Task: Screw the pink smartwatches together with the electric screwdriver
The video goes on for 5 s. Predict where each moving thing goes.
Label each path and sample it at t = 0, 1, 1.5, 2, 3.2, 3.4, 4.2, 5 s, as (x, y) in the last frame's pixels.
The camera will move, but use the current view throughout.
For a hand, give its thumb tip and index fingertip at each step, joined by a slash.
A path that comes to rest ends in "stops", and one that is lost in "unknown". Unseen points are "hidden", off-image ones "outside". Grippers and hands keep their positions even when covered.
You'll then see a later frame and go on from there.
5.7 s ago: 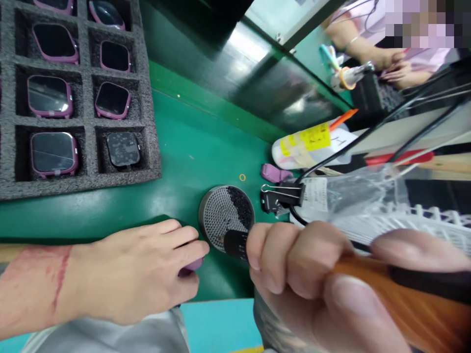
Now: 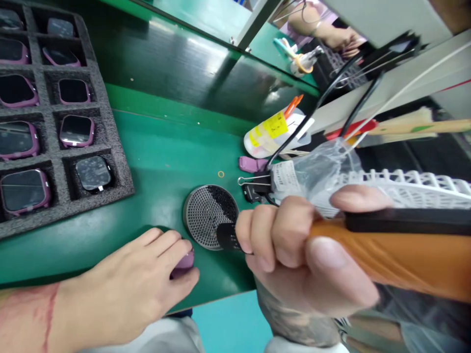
orange and black electric screwdriver: hidden hidden hidden (329, 266) (334, 182) (352, 168) (361, 220) hidden
pink smartwatch: (183, 262) (186, 257) (187, 256) (181, 263) (178, 259) (174, 258) (181, 255) (182, 253)
left hand: (172, 275)/(187, 274) (173, 267)/(188, 263) (180, 267)/(186, 267) (191, 256)/(192, 267) (182, 263)/(184, 231) (179, 260)/(186, 230) (181, 268)/(191, 257) (175, 259)/(186, 256)

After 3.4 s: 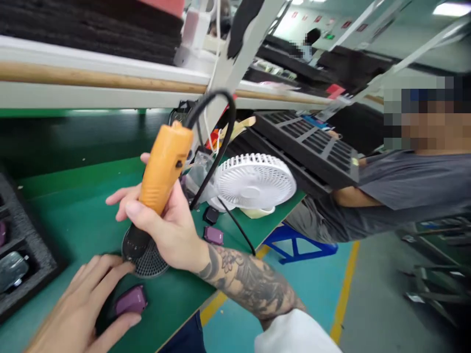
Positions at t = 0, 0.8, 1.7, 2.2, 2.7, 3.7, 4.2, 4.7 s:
orange and black electric screwdriver: (156, 186) (144, 218) hidden hidden (157, 257) hidden hidden (120, 259)
pink smartwatch: (130, 302) (128, 295) (135, 292) (138, 290) (139, 292) (137, 287) (136, 289) (136, 293)
left hand: (137, 301)/(138, 267) (126, 307)/(141, 291) (128, 303)/(140, 293) (137, 300)/(133, 310) (139, 306)/(138, 306) (137, 306)/(138, 297) (138, 300)/(134, 302) (135, 298)/(134, 301)
right hand: (123, 202)/(144, 178) (129, 224)/(137, 202) unknown

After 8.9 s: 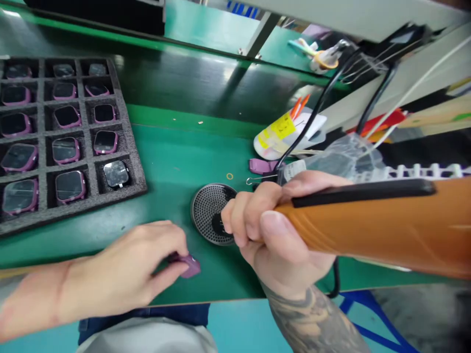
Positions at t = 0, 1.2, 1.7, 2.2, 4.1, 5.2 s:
orange and black electric screwdriver: (331, 224) hidden hidden (285, 215) (275, 224) (279, 242)
pink smartwatch: (186, 265) (189, 249) (188, 248) (193, 258) (194, 255) (190, 250)
left hand: (182, 250)/(180, 263) (187, 259)/(194, 255) (191, 252)/(181, 265) (183, 273)/(185, 274) (184, 262)/(187, 265) (187, 260)/(194, 254)

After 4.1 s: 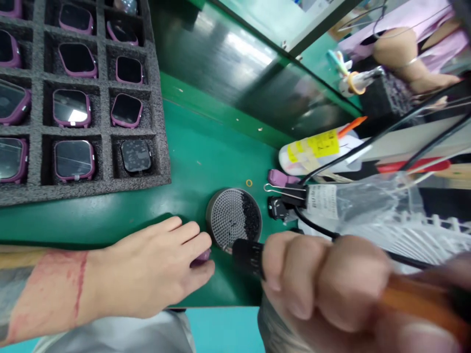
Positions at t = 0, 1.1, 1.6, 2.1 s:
orange and black electric screwdriver: (401, 296) (375, 306) (359, 302) (344, 298)
left hand: (189, 263)/(192, 268) (192, 262)/(201, 258) (199, 260)/(195, 262) (196, 262)/(196, 262)
right hand: (385, 304)/(433, 267) outside/(362, 279) unknown

